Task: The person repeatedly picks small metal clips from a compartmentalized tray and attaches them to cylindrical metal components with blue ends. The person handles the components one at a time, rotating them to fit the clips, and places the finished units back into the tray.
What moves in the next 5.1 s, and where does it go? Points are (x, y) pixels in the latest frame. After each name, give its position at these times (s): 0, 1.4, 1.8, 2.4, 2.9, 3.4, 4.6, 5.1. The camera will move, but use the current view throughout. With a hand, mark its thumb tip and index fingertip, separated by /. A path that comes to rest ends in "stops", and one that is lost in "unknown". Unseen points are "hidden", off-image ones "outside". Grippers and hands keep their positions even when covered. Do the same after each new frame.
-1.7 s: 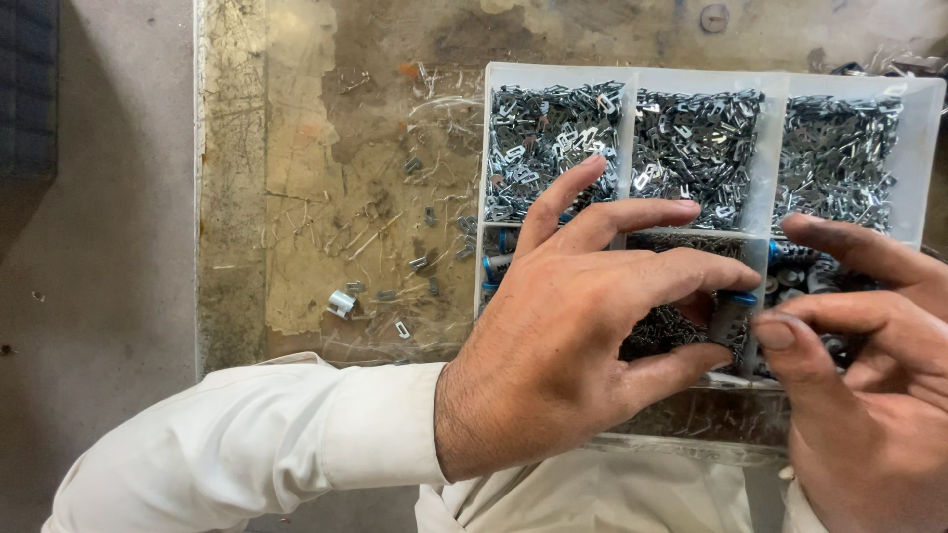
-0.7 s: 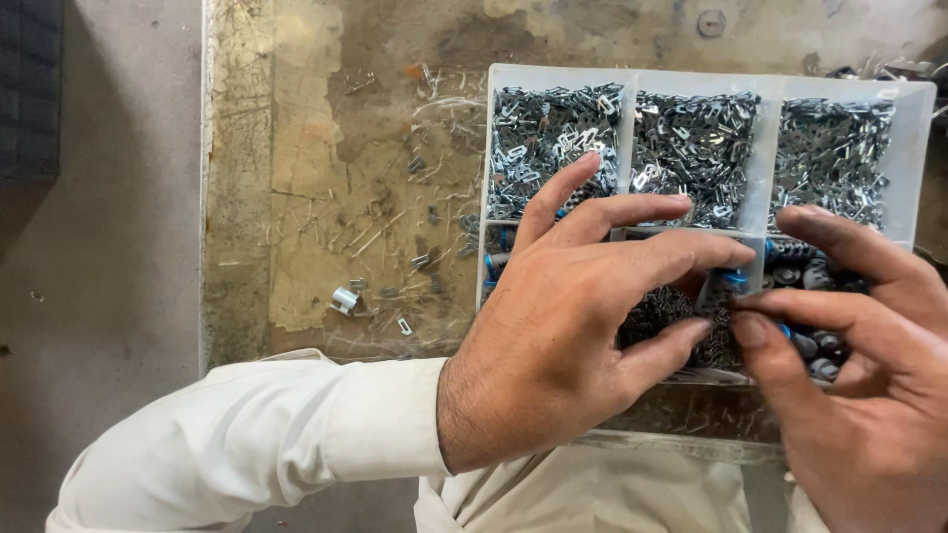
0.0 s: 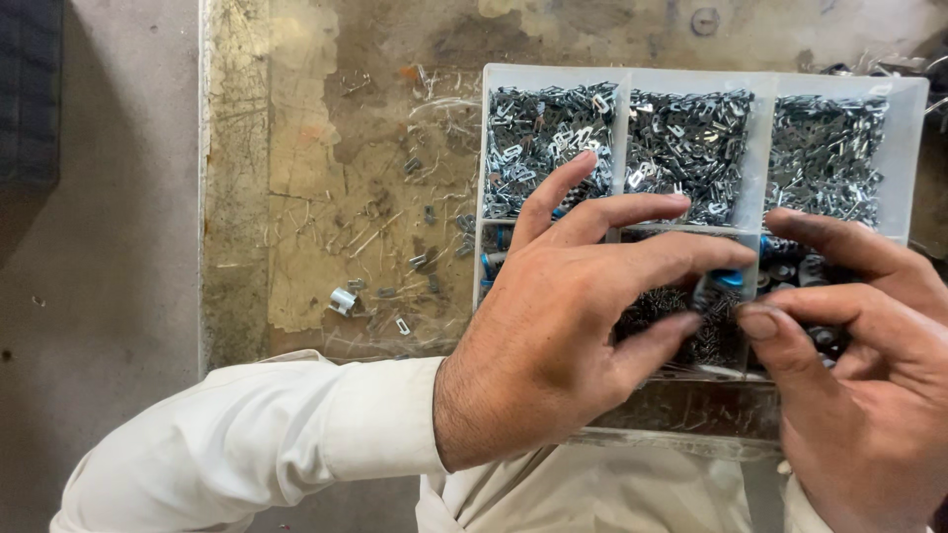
grey lock cylinder with blue end: (717, 293) (708, 528) (686, 516) (588, 444) (648, 467) (663, 473) (675, 465) (667, 472)
pair of black-headed keys on a ring: hidden (853, 307) (806, 332) (834, 326) stops
left hand: (694, 336)/(749, 260) outside/(700, 491) outside/(683, 483) (603, 481)/(579, 410) (661, 512)/(641, 430) (665, 509)/(665, 433) (684, 509)/(669, 431) (674, 509)/(664, 435)
right hand: (741, 320)/(761, 311) (899, 347)/(908, 323) (850, 378)/(888, 351) (648, 446)/(653, 408) (668, 475)/(690, 452) (678, 474)/(690, 452) (721, 456)/(737, 442) (693, 483)/(706, 466)

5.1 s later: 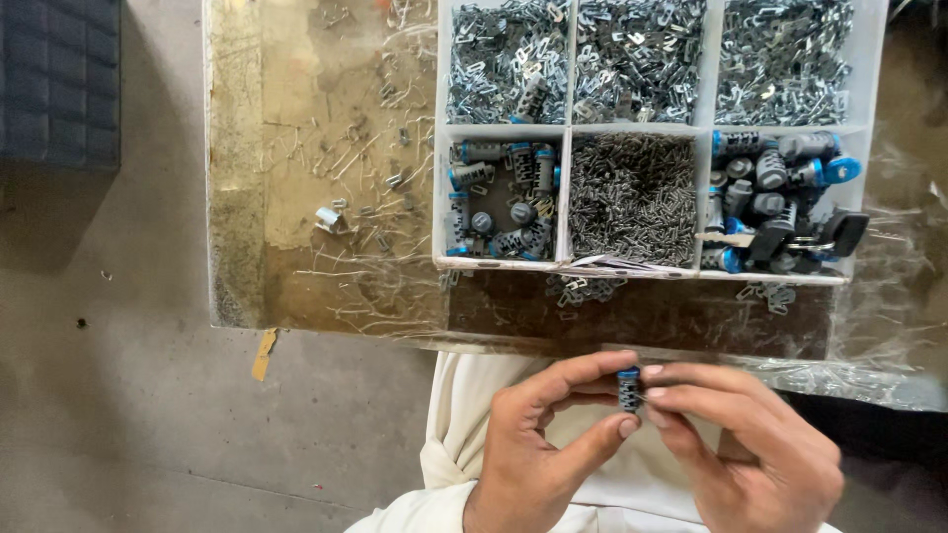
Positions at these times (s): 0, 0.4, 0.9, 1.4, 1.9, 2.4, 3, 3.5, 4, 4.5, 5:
grey lock cylinder with blue end: (628, 389) (619, 392) (609, 389) (476, 361) (472, 349) (571, 382) (609, 384) (623, 383) stops
left hand: (633, 422)/(627, 356) (622, 425)/(618, 356) (612, 425)/(608, 355) (486, 390)/(470, 332) (478, 380)/(465, 321) (579, 417)/(564, 349) (610, 422)/(601, 353) (630, 417)/(618, 355) (631, 421)/(622, 358) (633, 423)/(620, 354) (625, 426)/(621, 359)
right hand: (656, 402)/(668, 383) (640, 397)/(654, 380) (629, 392)/(639, 372) (512, 354)/(488, 310) (508, 354)/(492, 314) (598, 386)/(601, 358) (644, 394)/(643, 365) (722, 357)/(747, 315) (714, 346)/(750, 304) (664, 400)/(678, 376) (645, 403)/(652, 378)

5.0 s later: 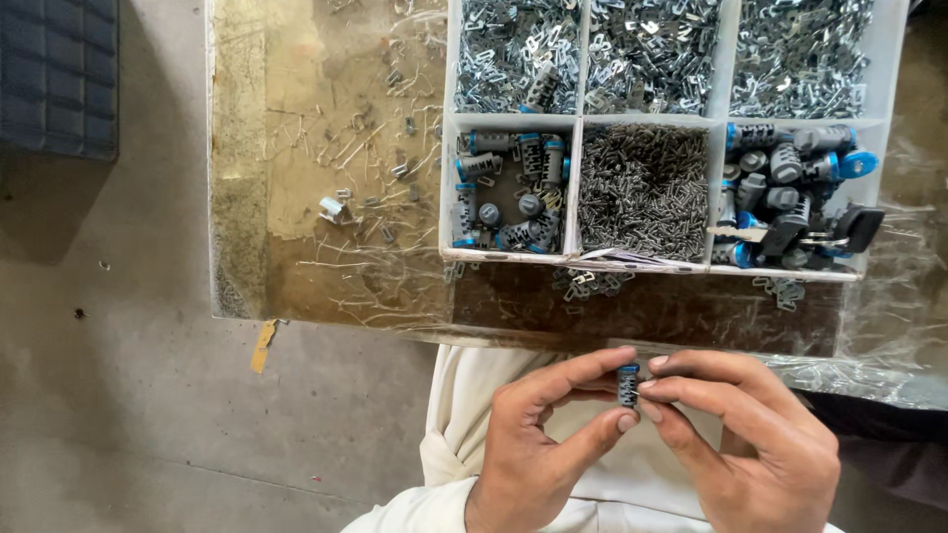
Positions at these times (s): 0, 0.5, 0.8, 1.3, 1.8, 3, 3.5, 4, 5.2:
grey lock cylinder with blue end: (628, 385) (617, 379) (543, 357) (465, 344) (568, 366) (617, 377) (618, 374) (621, 376) (602, 389)
pair of black-headed keys on a ring: (807, 232) (807, 232) (807, 232) (807, 232) (807, 232) (807, 232) (807, 232) (807, 232) (843, 361)
left hand: (631, 423)/(627, 354) (620, 414)/(614, 347) (548, 392)/(536, 328) (472, 372)/(457, 318) (573, 403)/(565, 335) (622, 412)/(610, 347) (627, 410)/(614, 341) (621, 411)/(616, 342) (599, 411)/(595, 376)
right hand: (651, 399)/(658, 374) (648, 400)/(650, 368) (598, 379)/(586, 338) (522, 356)/(500, 318) (605, 375)/(613, 359) (737, 331)/(756, 294) (668, 390)/(674, 366) (638, 395)/(648, 370) (853, 340)/(845, 308)

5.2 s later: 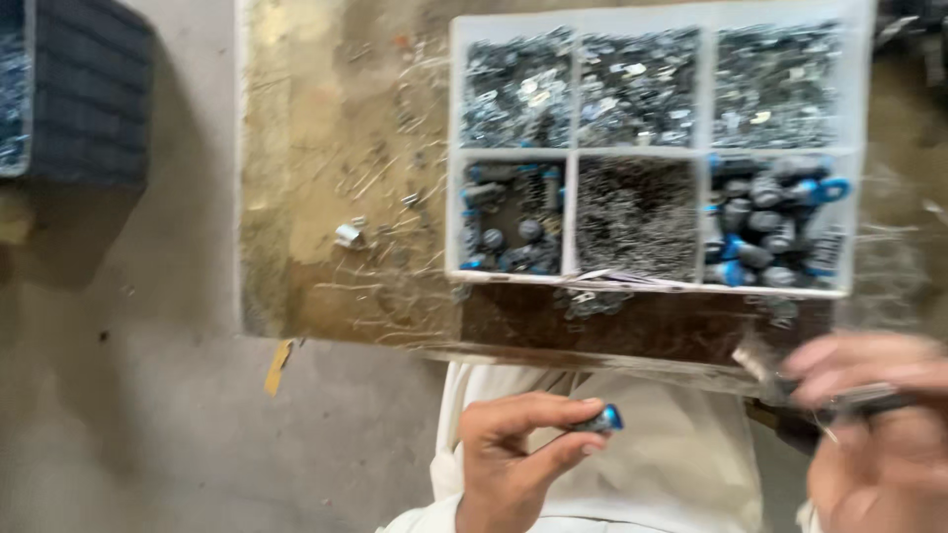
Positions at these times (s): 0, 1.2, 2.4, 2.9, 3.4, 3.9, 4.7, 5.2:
grey lock cylinder with blue end: (530, 231) hidden (639, 209) (656, 217) (652, 221) (657, 226) stops
left hand: (596, 444)/(591, 409) (504, 260)/(511, 229) (599, 260)/(613, 181) (619, 233)/(636, 153) (615, 241)/(630, 156) (615, 249)/(638, 171) stops
right hand: (828, 375)/(818, 344) (700, 392)/(702, 310) (664, 246)/(669, 192) (677, 255)/(684, 217) (677, 253)/(687, 232) (667, 255)/(682, 232) (676, 248)/(695, 243) (667, 255)/(683, 242)

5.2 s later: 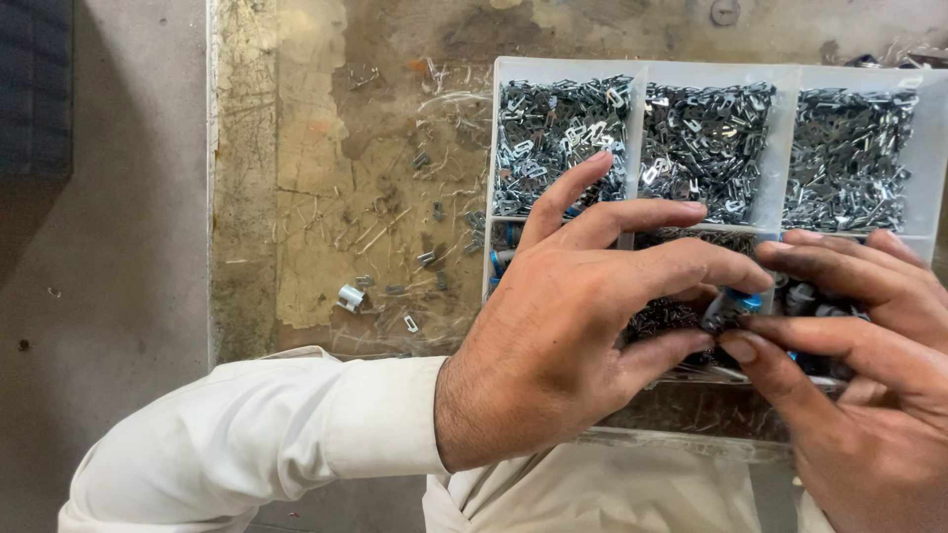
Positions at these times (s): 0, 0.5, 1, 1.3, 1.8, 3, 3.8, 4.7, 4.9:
left hand: (706, 358)/(759, 284) (714, 354)/(764, 270) (714, 352)/(764, 273) (708, 344)/(753, 265) (712, 357)/(758, 274) (707, 365)/(758, 292) (708, 357)/(750, 274) (724, 371)/(742, 284) (706, 348)/(751, 268)
right hand: (732, 337)/(754, 327) (770, 327)/(783, 322) (744, 318)/(759, 295) (719, 330)/(742, 296) (767, 327)/(776, 313) (735, 339)/(764, 340) (753, 332)/(766, 316) (746, 330)/(760, 338) (751, 330)/(762, 340)

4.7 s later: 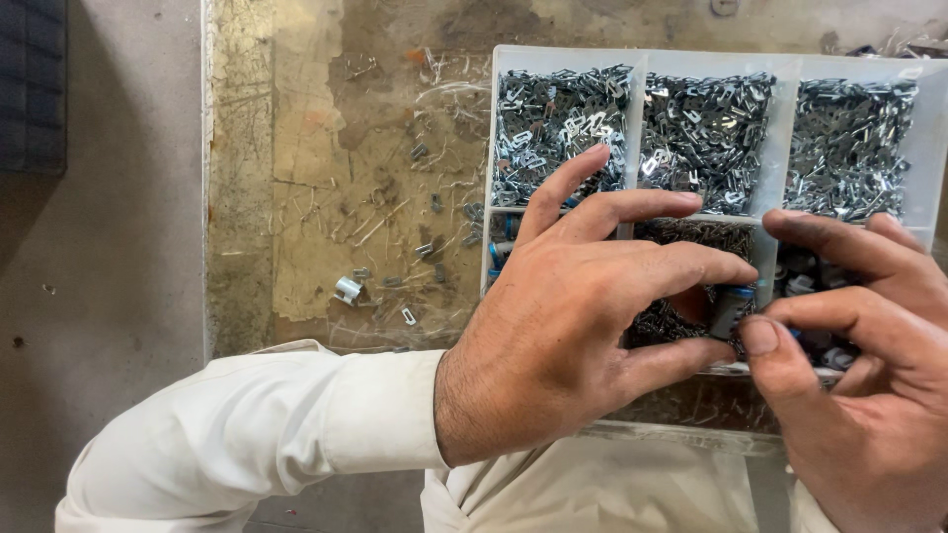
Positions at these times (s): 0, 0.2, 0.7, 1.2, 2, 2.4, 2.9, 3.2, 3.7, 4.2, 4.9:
grey lock cylinder with blue end: (732, 311) (729, 297) (751, 319) outside (695, 531) (678, 511) (470, 450) (492, 435) (617, 458) (650, 478) (658, 469)
pair of black-headed keys on a ring: hidden hidden hidden outside (867, 362) (853, 346) stops
left hand: (726, 366)/(744, 277) (708, 343)/(754, 260) (746, 358)/(781, 265) outside outside/(692, 497) outside/(678, 475) (491, 483)/(464, 417) (513, 468)/(485, 404) (630, 500)/(612, 422) (647, 513)/(652, 445) (667, 512)/(658, 437)
right hand: (749, 325)/(763, 332) (753, 324)/(765, 335) (849, 362)/(866, 305) outside (873, 380)/(905, 355) (917, 419)/outside (517, 427)/(489, 380) (562, 472)/(546, 440) (663, 473)/(676, 451) (668, 474)/(676, 453) (784, 399)/(806, 379)

